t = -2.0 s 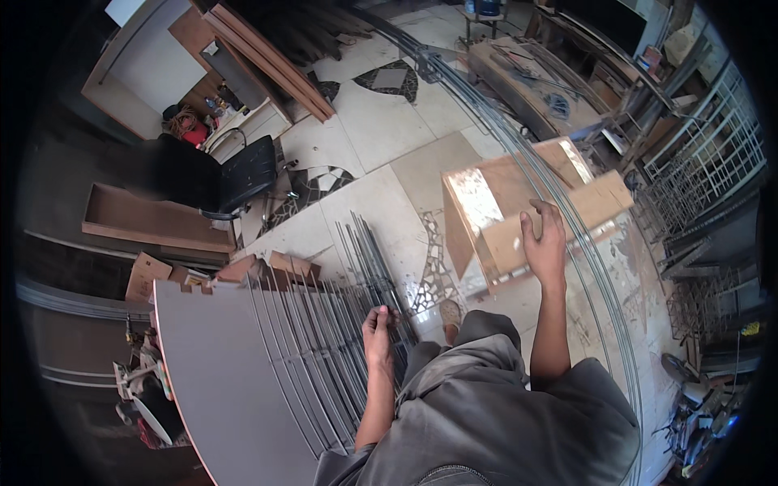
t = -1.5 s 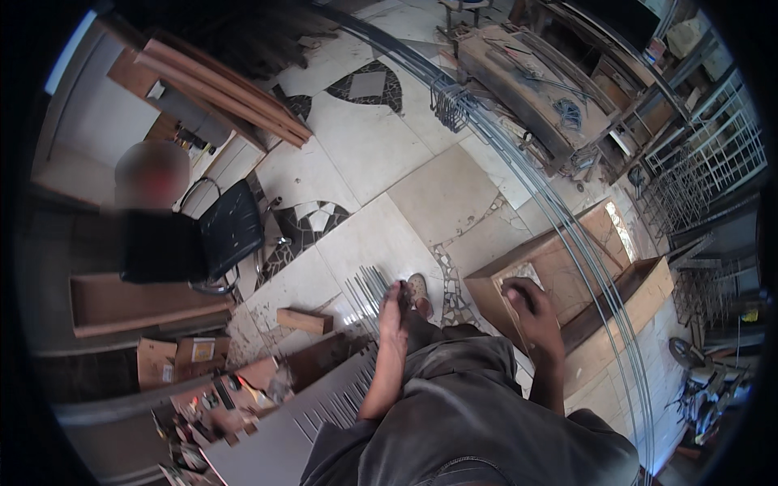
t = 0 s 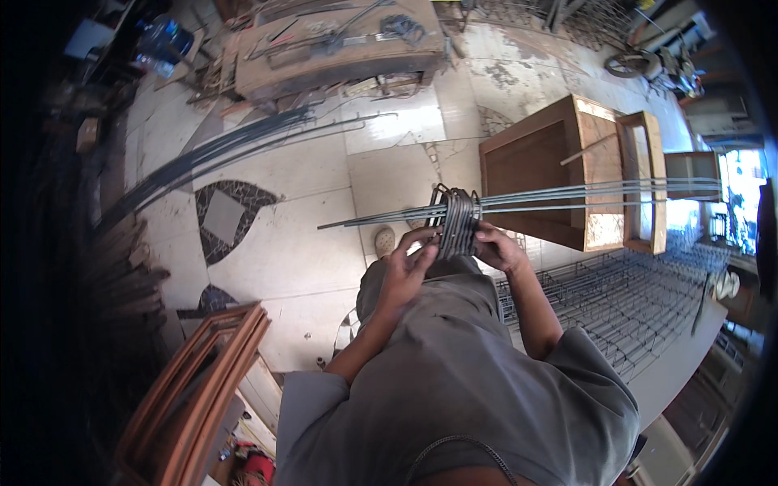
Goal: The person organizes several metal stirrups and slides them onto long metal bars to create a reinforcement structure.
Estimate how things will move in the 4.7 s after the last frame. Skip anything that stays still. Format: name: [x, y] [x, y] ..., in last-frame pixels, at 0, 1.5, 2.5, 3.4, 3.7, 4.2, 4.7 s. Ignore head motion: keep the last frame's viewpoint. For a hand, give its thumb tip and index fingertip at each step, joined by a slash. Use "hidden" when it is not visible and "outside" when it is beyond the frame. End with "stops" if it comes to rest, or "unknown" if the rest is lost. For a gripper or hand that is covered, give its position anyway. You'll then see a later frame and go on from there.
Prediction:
bundle of metal stirrups: [456, 222] [511, 213] [567, 206] [605, 197] [616, 197] [611, 199] [638, 197]
long metal bars: [559, 198] [578, 200] [652, 188] stops
left hand: [430, 244]/[435, 231] [360, 255]/[372, 248] [503, 236]/[497, 206] [582, 209]/[578, 183] [579, 211]/[582, 188] [577, 208]/[581, 189] [596, 193]/[599, 170]
right hand: [477, 234]/[453, 223] [522, 187]/[503, 198] [565, 199]/[558, 195] [604, 192]/[597, 190] [615, 192]/[606, 190] [614, 199]/[599, 196] [643, 185]/[636, 187]

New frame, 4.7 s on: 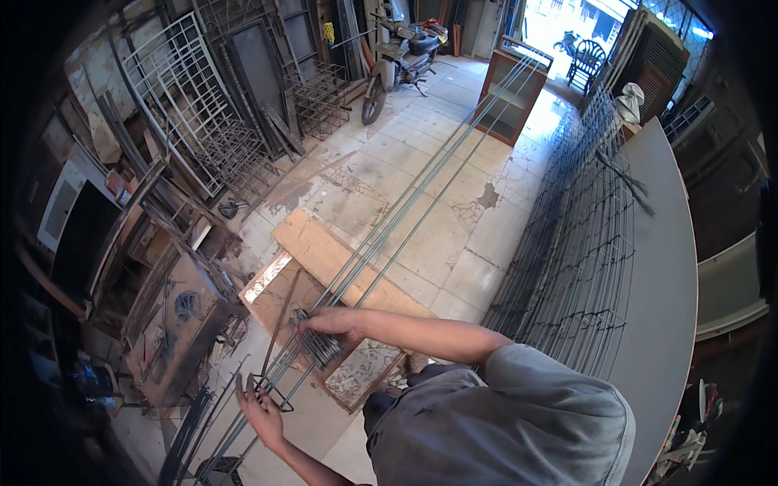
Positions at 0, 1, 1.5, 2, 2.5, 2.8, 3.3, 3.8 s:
bundle of metal stirrups: [316, 338] [338, 299] [326, 307] [328, 318] [323, 325] [317, 329] [331, 313] [326, 317]
rectangular metal stirrup: [270, 392] [250, 405] stops
rectangular metal stirrup: hidden [262, 388] [262, 388] [283, 377] hidden hidden hidden hidden
left hand: [267, 393]/[252, 375] [296, 391]/[309, 356] [318, 372]/[310, 377] [290, 372]/[276, 372] [332, 335]/[316, 336] [322, 345]/[300, 347] [311, 320]/[299, 331] [314, 411]/[317, 381]
right hand: [298, 330]/[299, 338] [331, 266]/[322, 281] [320, 274]/[311, 293] [323, 294]/[315, 307] [314, 296]/[304, 314] [307, 306]/[304, 320] [318, 284]/[310, 301] [320, 299]/[313, 309]

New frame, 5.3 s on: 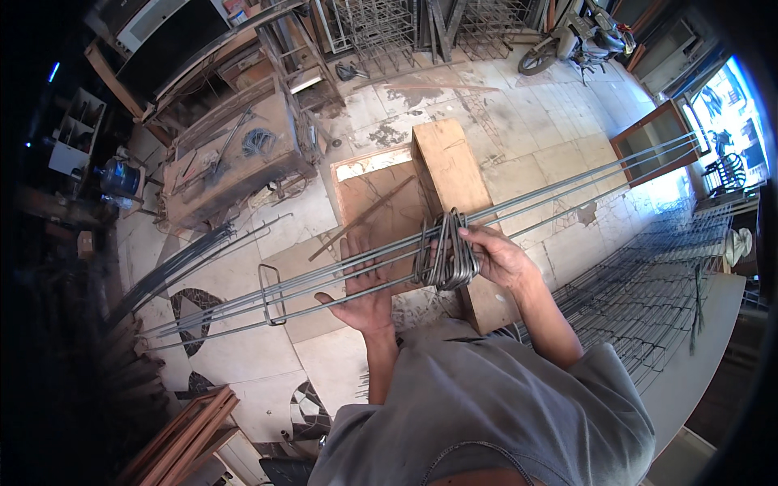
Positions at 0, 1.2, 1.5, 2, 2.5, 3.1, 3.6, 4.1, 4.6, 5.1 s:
bundle of metal stirrups: [447, 252] [587, 188] [610, 178] [633, 168] [657, 161] [675, 143] [680, 148] [681, 150] [688, 143] [693, 137]
long metal bars: [492, 227] [514, 213] [537, 204] [528, 231] stops
rectangular metal stirrup: [424, 249] [424, 249] [424, 249] [424, 249] [488, 213] [464, 234] [448, 247] hidden hidden hidden
left hand: [315, 294]/[346, 242] [313, 306]/[331, 263] [313, 306]/[324, 268] [342, 364]/[334, 348] [560, 181]/[529, 173] [632, 183]/[622, 177] [506, 230]/[483, 235] [502, 215]/[483, 229] [632, 105]/[617, 98] [682, 117]/[671, 108]
right hand: [462, 229]/[443, 233] [588, 176]/[584, 177] [610, 167]/[607, 169] [634, 158]/[632, 164] [657, 153]/[655, 157] [675, 140]/[672, 140] [683, 147]/[679, 143] [681, 144]/[679, 147] [688, 140]/[687, 140] [694, 133]/[693, 135]

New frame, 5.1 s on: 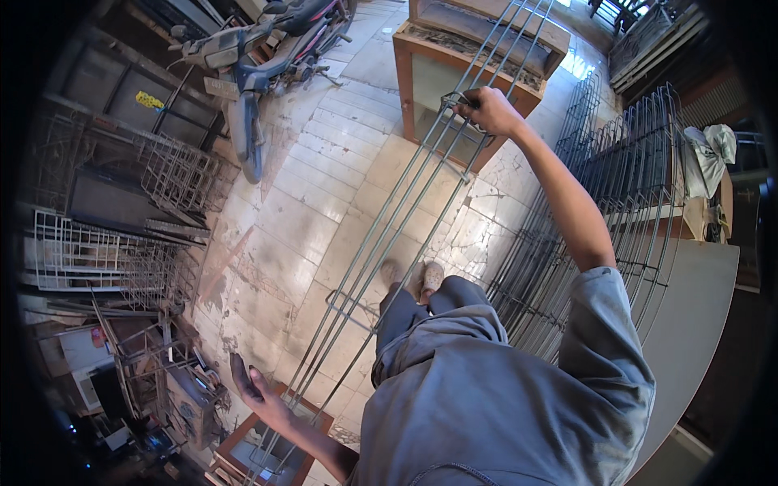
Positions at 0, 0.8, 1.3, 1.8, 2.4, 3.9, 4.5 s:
bundle of metal stirrups: [463, 119] [510, 35] [516, 32] [516, 34] [518, 30] outside outside
long metal bars: [359, 298] [359, 298] [359, 298] [359, 298] [359, 298] [477, 106] [478, 95]
left hand: [252, 369]/[235, 357] [387, 116]/[370, 115] [501, 70]/[477, 66] [529, 68]/[529, 72] [481, 60]/[475, 39] [481, 71]/[467, 57] [523, 122]/[522, 109]
right hand: [455, 111]/[462, 108] [506, 31]/[513, 36] [514, 23]/[516, 30] [509, 28]/[504, 30] [518, 26]/[512, 29] outside outside

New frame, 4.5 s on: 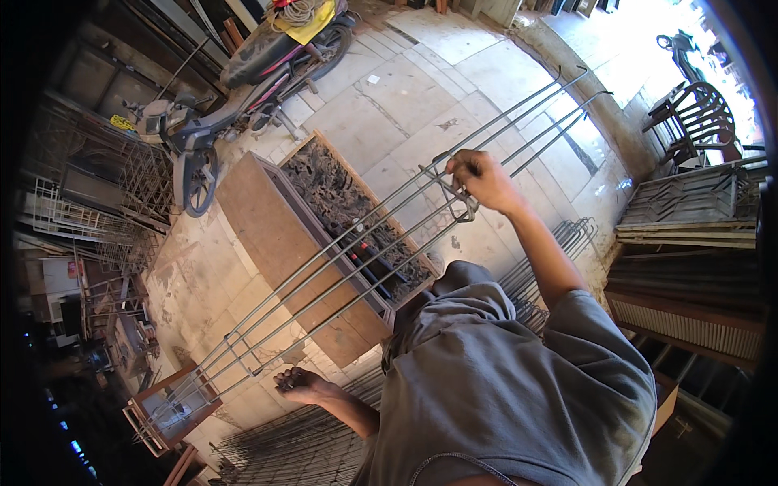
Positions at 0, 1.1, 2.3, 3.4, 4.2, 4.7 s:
bundle of metal stirrups: [452, 188] [430, 205] [471, 179] [529, 133] stops
rectangular metal stirrup: hidden [412, 208] [402, 223] [397, 234] stops
left hand: [273, 388]/[277, 378] [443, 230]/[422, 212] [439, 244]/[409, 219] [325, 322]/[286, 316] [221, 408]/[231, 410] [220, 398]/[216, 401]
right hand: [458, 170]/[451, 171] [439, 203]/[430, 202] [472, 163]/[466, 155] [551, 135]/[551, 121] [524, 207]/[523, 209] [475, 285]/[475, 285]

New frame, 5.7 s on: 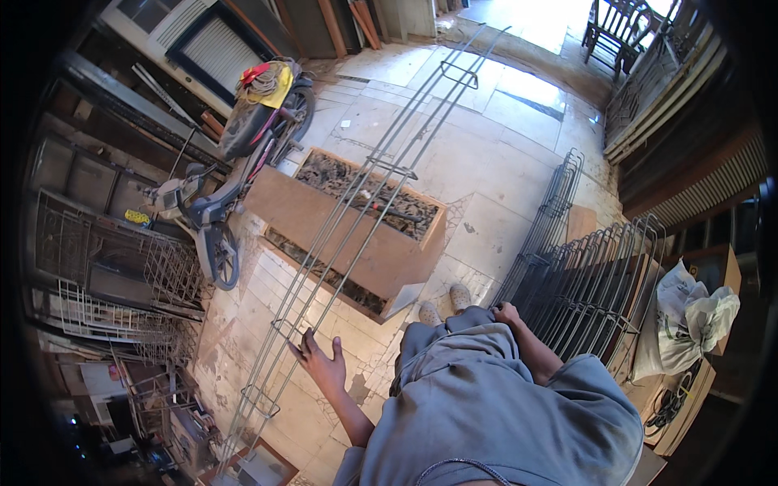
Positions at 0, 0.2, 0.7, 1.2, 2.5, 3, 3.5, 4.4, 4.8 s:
rectangular metal stirrup: [289, 334] [299, 332] [297, 332] [297, 343] [295, 348] [304, 345] [303, 347] [285, 318] [285, 318]
left hand: [337, 340]/[307, 329] [325, 345]/[296, 339] [313, 349]/[286, 349] [330, 359]/[314, 364] [310, 361]/[310, 368] [326, 352]/[325, 360] [319, 356]/[320, 361] [285, 376]/[283, 387] [358, 235]/[325, 221]
right hand: [493, 309]/[496, 309] [479, 308]/[483, 308] [480, 310]/[484, 308] [508, 190]/[509, 187] [486, 72]/[487, 70] [485, 97]/[487, 95] [487, 93]/[489, 93] [488, 90]/[490, 88] [483, 73]/[480, 63]

